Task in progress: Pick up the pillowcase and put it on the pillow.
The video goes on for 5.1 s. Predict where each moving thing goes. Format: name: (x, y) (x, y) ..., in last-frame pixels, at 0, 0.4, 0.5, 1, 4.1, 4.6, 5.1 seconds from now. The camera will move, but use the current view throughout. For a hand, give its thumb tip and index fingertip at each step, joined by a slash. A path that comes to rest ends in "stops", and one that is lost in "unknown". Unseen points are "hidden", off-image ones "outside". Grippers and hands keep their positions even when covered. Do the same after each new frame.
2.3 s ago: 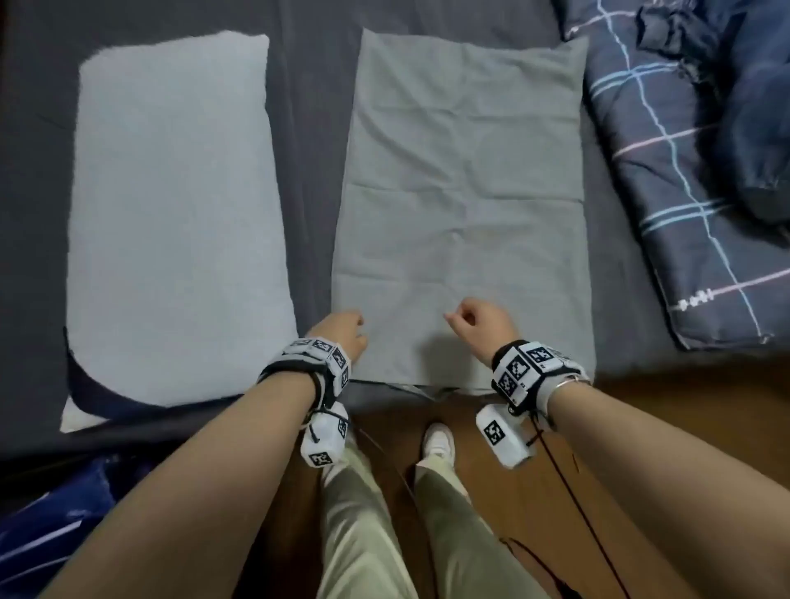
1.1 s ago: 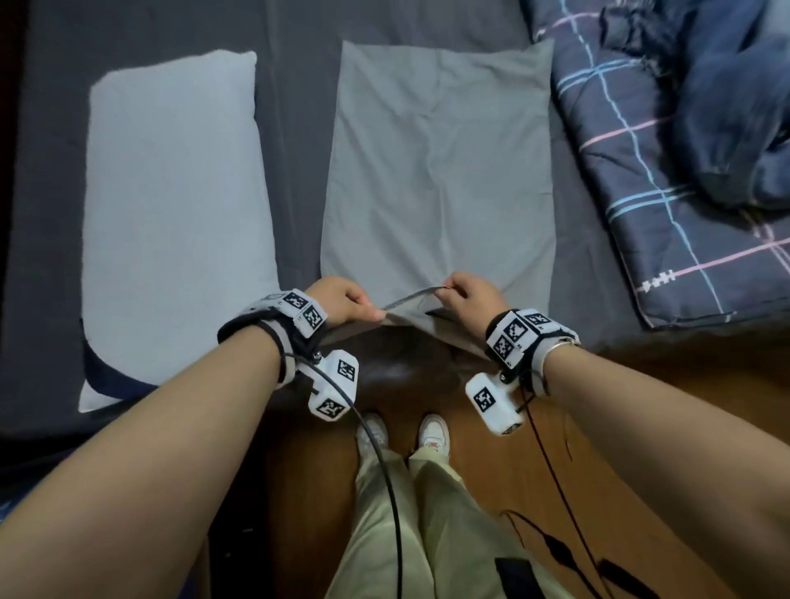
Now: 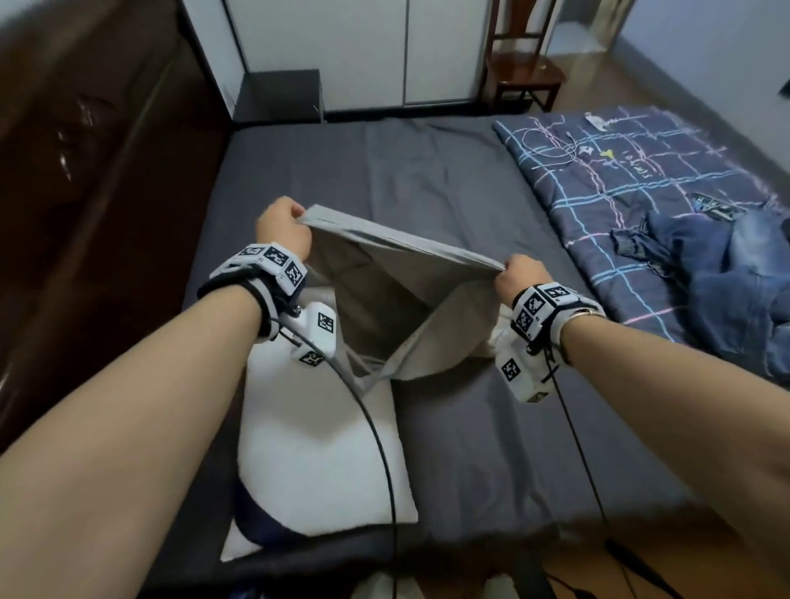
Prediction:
gray pillowcase: (407, 303) (382, 231) (380, 226) (377, 190) hidden (322, 221) (324, 234)
left hand: (291, 222)/(300, 214) (249, 138)/(248, 144) (256, 135)/(252, 140) (243, 80)/(249, 85) unknown
right hand: (509, 277)/(505, 282) (446, 199)/(454, 218) (432, 187)/(444, 201) (410, 87)/(403, 92) unknown

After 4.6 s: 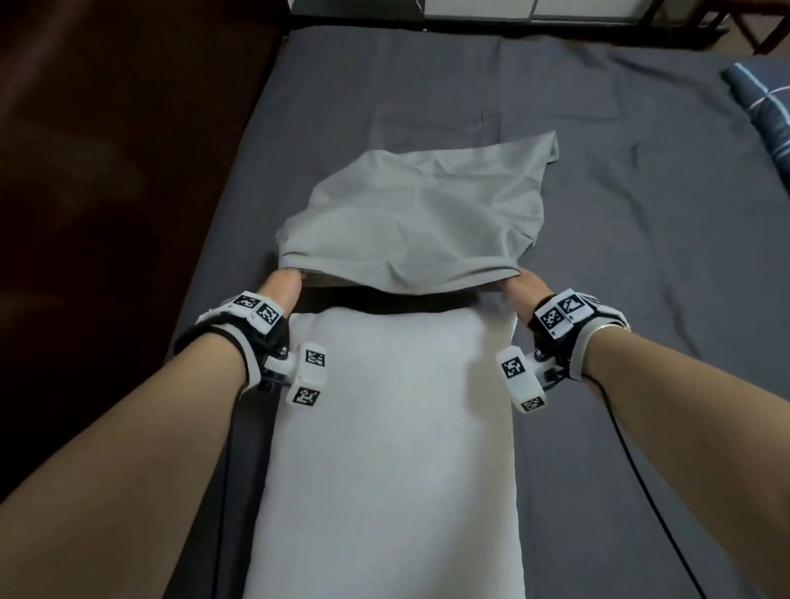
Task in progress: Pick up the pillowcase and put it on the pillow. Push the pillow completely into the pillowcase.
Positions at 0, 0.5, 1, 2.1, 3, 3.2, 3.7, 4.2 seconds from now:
gray pillowcase: (417, 216) (415, 238) (428, 255) (418, 463) (439, 551) (519, 544) (537, 515) (526, 526)
white pillow with navy stripe: (393, 469) (393, 469) (385, 475) outside outside (478, 566) (496, 570) (473, 549)
left hand: (298, 274)/(299, 273) (289, 329)/(299, 331) (279, 380)/(294, 361) outside outside outside outside outside

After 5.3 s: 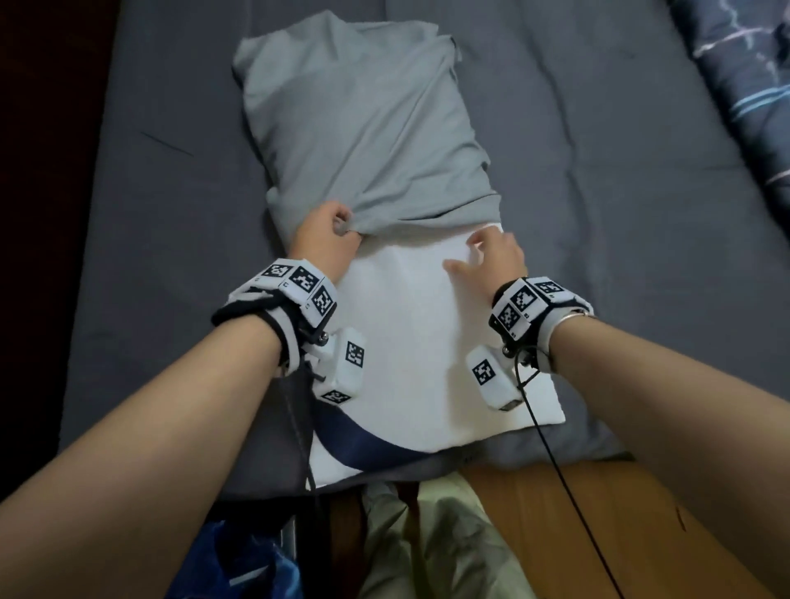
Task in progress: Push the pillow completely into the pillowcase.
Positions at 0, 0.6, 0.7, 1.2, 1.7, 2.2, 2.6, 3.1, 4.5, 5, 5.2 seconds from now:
gray pillowcase: (368, 130) (392, 139) (393, 139) (376, 162) (385, 199) (403, 215) (401, 224) (383, 218) (433, 244) (420, 254) (415, 253)
white pillow with navy stripe: (407, 284) (425, 319) (425, 322) (431, 333) (419, 373) (419, 373) (416, 385) (395, 350) (459, 343) (430, 377) (411, 393)
left hand: (351, 231)/(352, 222) (503, 250)/(500, 265) (493, 259)/(486, 276) (425, 303)/(416, 296) (307, 342)/(317, 336) (325, 355)/(298, 329) (323, 364)/(332, 353) (298, 378)/(312, 375) (423, 332)/(436, 333) (431, 358)/(432, 347) (338, 385)/(330, 340)
right hand: (442, 261)/(468, 244) (463, 297)/(466, 273) (466, 289)/(473, 267) (529, 230)/(531, 241) (520, 296)/(511, 286) (511, 343)/(518, 317) (513, 421)/(506, 319) (489, 299)/(494, 312) (518, 387)/(547, 364) (479, 403)/(523, 340) (478, 409)/(493, 333)

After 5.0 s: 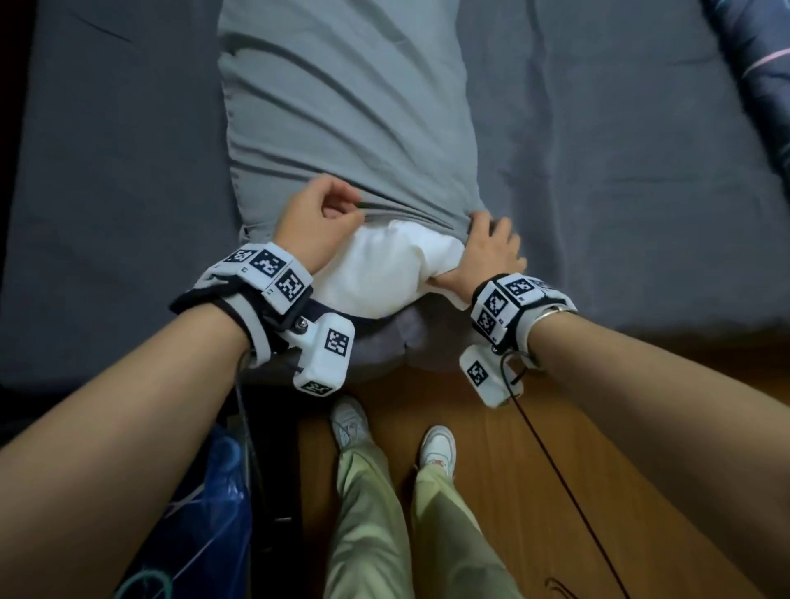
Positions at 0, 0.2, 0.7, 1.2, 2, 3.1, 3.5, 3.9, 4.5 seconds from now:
gray pillowcase: (349, 99) (348, 104) (339, 116) (317, 94) (338, 108) (348, 141) (348, 123) (353, 118) (336, 134)
white pillow with navy stripe: (377, 262) (354, 274) (390, 277) (314, 247) (372, 274) (355, 285) (334, 263) (295, 247) (286, 280)
left hand: (363, 218)/(361, 200) (273, 253)/(266, 210) (240, 237)/(254, 245) (275, 279)/(249, 261) (258, 257)/(262, 244) (406, 297)/(407, 298) (409, 258)/(422, 253) (403, 232)/(415, 225) (263, 289)/(268, 280)
right hand: (421, 281)/(471, 220) (419, 288)/(434, 203) (320, 291)/(301, 219) (300, 200)/(310, 192) (469, 244)/(463, 234) (501, 227)/(502, 210) (486, 276)/(485, 265) (468, 302)/(470, 286) (342, 293)/(337, 220)

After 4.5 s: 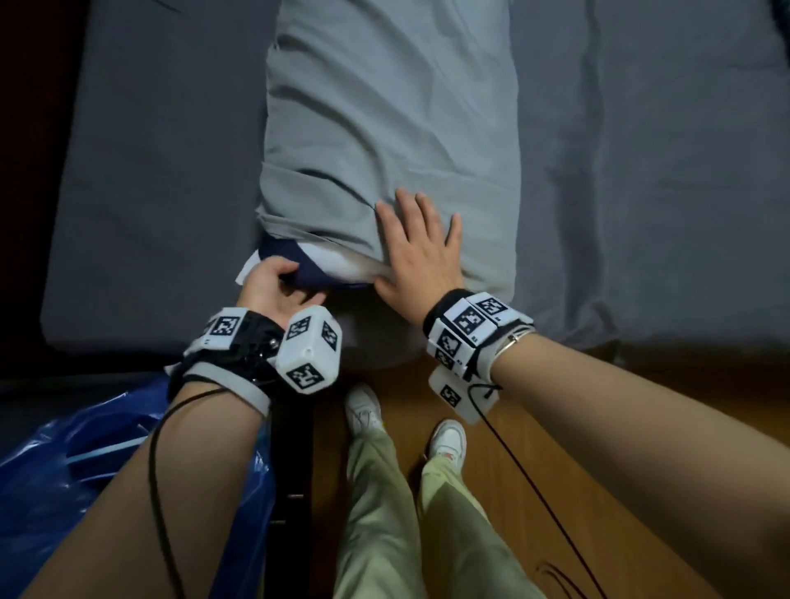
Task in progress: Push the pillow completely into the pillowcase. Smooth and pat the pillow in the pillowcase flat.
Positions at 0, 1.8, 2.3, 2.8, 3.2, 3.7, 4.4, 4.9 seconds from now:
gray pillowcase: (393, 117) (405, 162) (407, 161) (407, 168) (404, 145) (397, 135) (407, 144) (411, 162)
left hand: (305, 268)/(311, 260) (305, 217)/(337, 245) unknown
right hand: (382, 278)/(384, 205) (465, 363)/(445, 370) (508, 321)/(512, 281) (488, 349)/(489, 300) (479, 232)/(496, 186) (370, 155)/(403, 98) (525, 171)/(532, 191) (539, 224)/(545, 238)

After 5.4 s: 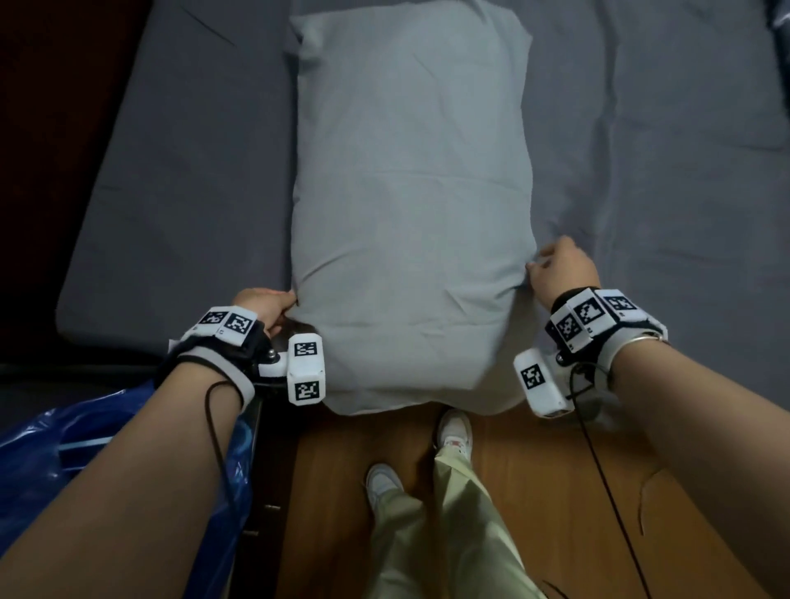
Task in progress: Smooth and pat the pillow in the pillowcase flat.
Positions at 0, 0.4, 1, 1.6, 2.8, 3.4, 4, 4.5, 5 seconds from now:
gray pillowcase: (413, 204) (413, 196) (409, 183) (414, 193) (417, 205) (414, 214) (415, 223) (420, 189) (429, 128)
left hand: (298, 289)/(296, 291) (309, 173)/(305, 173) (316, 100)/(310, 111) (310, 146)/(301, 147) (321, 124)/(323, 140) (307, 178)/(309, 185) (310, 209)/(311, 212) (338, 123)/(347, 135) (350, 161)/(347, 174)
right hand: (533, 262)/(544, 260) (444, 155)/(452, 136) (426, 117)/(432, 117) (515, 103)/(525, 120) (540, 169)/(543, 187) (539, 197)/(536, 208) (537, 229)/(526, 234) (488, 186)/(491, 172) (492, 166)/(505, 182)

